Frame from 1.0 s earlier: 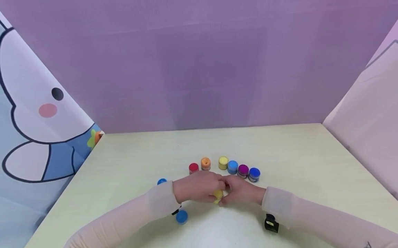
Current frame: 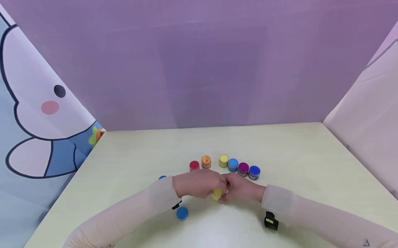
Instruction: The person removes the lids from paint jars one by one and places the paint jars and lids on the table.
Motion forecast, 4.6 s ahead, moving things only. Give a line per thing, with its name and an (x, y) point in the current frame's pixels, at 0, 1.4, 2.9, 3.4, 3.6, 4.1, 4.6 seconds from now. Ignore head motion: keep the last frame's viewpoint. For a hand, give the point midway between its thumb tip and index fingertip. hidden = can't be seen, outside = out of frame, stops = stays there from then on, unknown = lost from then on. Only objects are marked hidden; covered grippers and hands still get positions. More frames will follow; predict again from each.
yellow jar lid: (217, 192) (218, 192) (191, 191) (171, 203) (169, 206) (168, 209) (165, 209)
left hand: (220, 195) (221, 194) (191, 195) (168, 205) (166, 208) (167, 212) (179, 203)

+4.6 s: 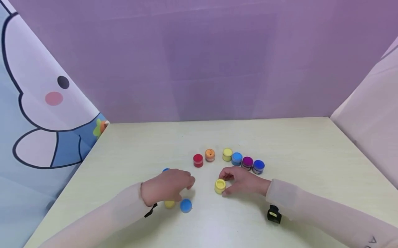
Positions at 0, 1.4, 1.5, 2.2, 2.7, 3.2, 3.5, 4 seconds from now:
yellow paint jar: (220, 186) (222, 186) (222, 186) (195, 176) (185, 168) (181, 167) (179, 171) (179, 171)
left hand: (183, 197) (221, 188) (220, 188) (195, 179) (184, 170) (181, 168) (189, 164) (200, 161)
right hand: (219, 188) (228, 181) (228, 181) (223, 179) (220, 177) stops

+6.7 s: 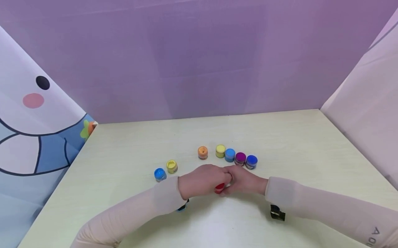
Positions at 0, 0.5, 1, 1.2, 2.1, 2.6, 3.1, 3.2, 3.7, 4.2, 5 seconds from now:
red jar lid: (220, 186) (220, 186) (220, 186) (220, 186) (219, 186) (219, 185) (219, 184) (219, 184) (216, 183) (214, 180) (214, 179)
left hand: (223, 189) (221, 189) (221, 189) (220, 190) (222, 189) (221, 191) (221, 188) (222, 187) (220, 188) (217, 183) (216, 182)
right hand: (217, 189) (215, 188) (215, 188) (216, 188) (215, 185) (215, 187) (217, 189) (217, 189) (213, 186) stops

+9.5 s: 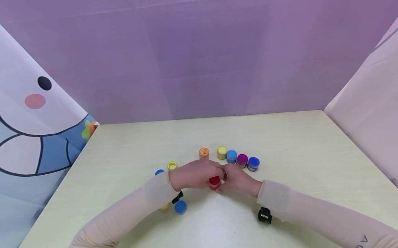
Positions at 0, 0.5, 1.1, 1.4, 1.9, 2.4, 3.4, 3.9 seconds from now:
red jar lid: (214, 180) (215, 179) (215, 181) (214, 180) (212, 178) (200, 190) (195, 207) (194, 206)
left hand: (218, 185) (218, 183) (217, 185) (217, 185) (215, 182) (202, 193) (197, 210) (214, 187)

